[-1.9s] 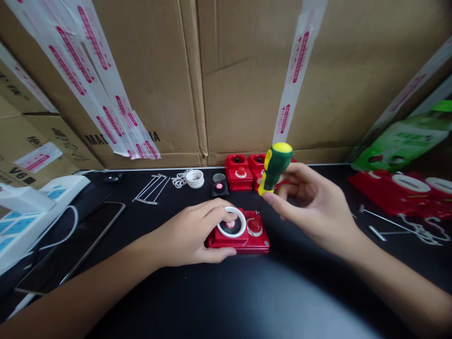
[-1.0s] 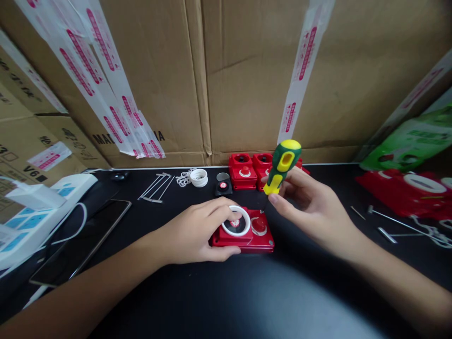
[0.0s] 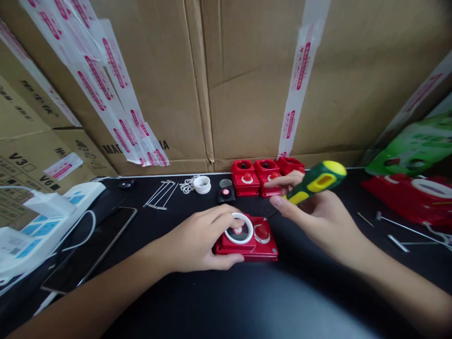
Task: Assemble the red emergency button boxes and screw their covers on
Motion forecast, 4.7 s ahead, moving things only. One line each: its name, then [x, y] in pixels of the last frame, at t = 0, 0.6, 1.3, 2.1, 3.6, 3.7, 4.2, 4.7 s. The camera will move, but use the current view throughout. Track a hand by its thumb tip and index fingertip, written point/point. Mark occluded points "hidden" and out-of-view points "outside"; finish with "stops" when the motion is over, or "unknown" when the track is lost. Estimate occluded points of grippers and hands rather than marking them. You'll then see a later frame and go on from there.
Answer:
green and yellow screwdriver: [311, 186] [300, 175] [300, 178] [279, 171] [293, 177] [293, 177] [301, 183] [304, 173]
right hand: [270, 197]/[268, 187] [271, 190]/[272, 183] [275, 195]/[268, 184] [272, 199]/[266, 184] [279, 197]/[269, 190] [279, 197]/[268, 191] [279, 207]/[267, 184] [285, 189]/[282, 165]

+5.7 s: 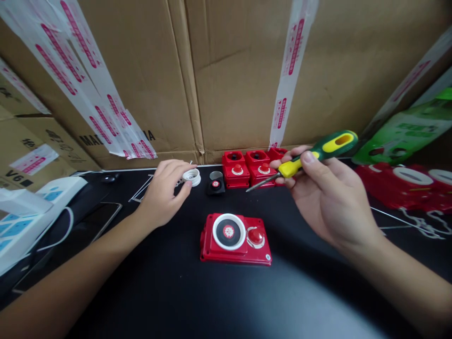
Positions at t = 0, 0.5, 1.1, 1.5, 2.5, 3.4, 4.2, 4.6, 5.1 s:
green and yellow screwdriver: [316, 154] [317, 154] [305, 174] [298, 178] [297, 189] [292, 182] [295, 184] [275, 176] [275, 174]
red button box with white ring: [236, 240] [236, 240] [237, 240] [230, 218] stops
small silver screw: [268, 257] [268, 257] [268, 257] [268, 257] [257, 225] stops
left hand: [192, 180]/[197, 168] [188, 176]/[192, 170] [218, 260]/[234, 212] [216, 238]/[225, 199] [219, 239]/[226, 200] [221, 240]/[227, 201] [220, 240]/[227, 202] [223, 246]/[226, 200] [222, 239]/[226, 197]
right hand: [299, 151]/[294, 151] [299, 153]/[295, 151] [295, 172]/[278, 179] [281, 181]/[271, 183] [275, 201]/[266, 200] [266, 189]/[265, 194] [255, 205]/[272, 195] [252, 213]/[251, 180] [251, 214]/[256, 194]

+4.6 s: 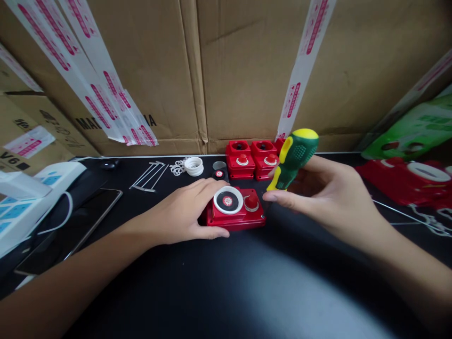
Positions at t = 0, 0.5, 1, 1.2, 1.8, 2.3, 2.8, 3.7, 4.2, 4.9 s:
green and yellow screwdriver: [290, 164] [289, 163] [285, 166] [285, 161] [293, 161] [280, 164] [295, 162] [282, 161] [288, 165] [288, 165]
left hand: [227, 236]/[231, 190] [225, 230]/[231, 187] [224, 226]/[230, 183] [224, 225]/[231, 184] [225, 225]/[231, 184] [222, 221]/[230, 179] [222, 220]/[225, 195] stops
right hand: [262, 204]/[262, 168] [260, 204]/[265, 184] [265, 202]/[282, 205] [263, 198]/[263, 184] [256, 198]/[272, 187] [263, 197]/[253, 184] [257, 198]/[264, 179] [259, 198]/[265, 185] [262, 204]/[267, 176] [262, 201]/[263, 183]

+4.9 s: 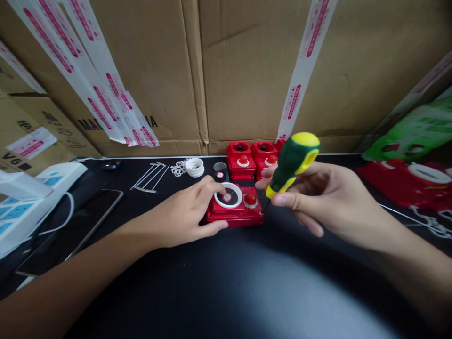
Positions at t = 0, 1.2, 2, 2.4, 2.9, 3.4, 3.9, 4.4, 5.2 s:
green and yellow screwdriver: [290, 167] [282, 161] [301, 162] [312, 166] [293, 159] [294, 160] [319, 170] [315, 168] [317, 167]
right hand: [264, 202]/[264, 184] [260, 198]/[256, 182] [263, 191]/[262, 176] [262, 188]/[263, 178] [273, 189]/[270, 179] [267, 192]/[265, 184] [274, 192]/[269, 179] [280, 185]/[273, 178] [277, 186]/[276, 186]

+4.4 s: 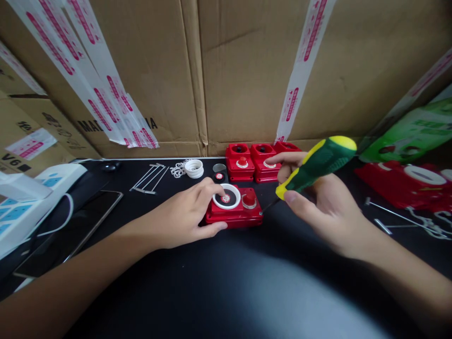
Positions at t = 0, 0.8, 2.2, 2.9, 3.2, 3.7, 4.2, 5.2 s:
green and yellow screwdriver: [312, 169] [314, 168] [297, 173] [284, 193] [279, 204] [279, 206] [271, 205] [283, 206]
right hand: [278, 186]/[272, 180] [275, 187]/[275, 187] [275, 178]/[290, 192] [268, 201]/[280, 208] [264, 218]/[264, 212] [265, 218]/[269, 220] [261, 214]/[265, 216] [274, 215]/[264, 203]

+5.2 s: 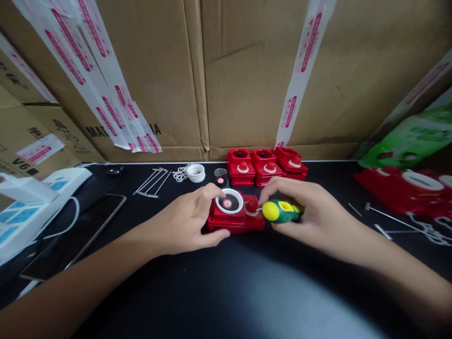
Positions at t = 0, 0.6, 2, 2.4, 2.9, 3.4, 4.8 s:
green and yellow screwdriver: [282, 211] [275, 238] [278, 228] [326, 196] [374, 169] [363, 170] [318, 172]
left hand: [225, 232]/[227, 194] [232, 236]/[241, 231] [186, 165]/[185, 168] [190, 168]/[190, 171] [190, 167]/[191, 170] [185, 179]/[195, 171] [219, 208]/[227, 184]
right hand: [274, 219]/[265, 208] [247, 253]/[256, 250] [256, 239]/[253, 233] [275, 198]/[282, 197] [317, 157]/[324, 164] [309, 161]/[317, 166] [280, 167]/[286, 184]

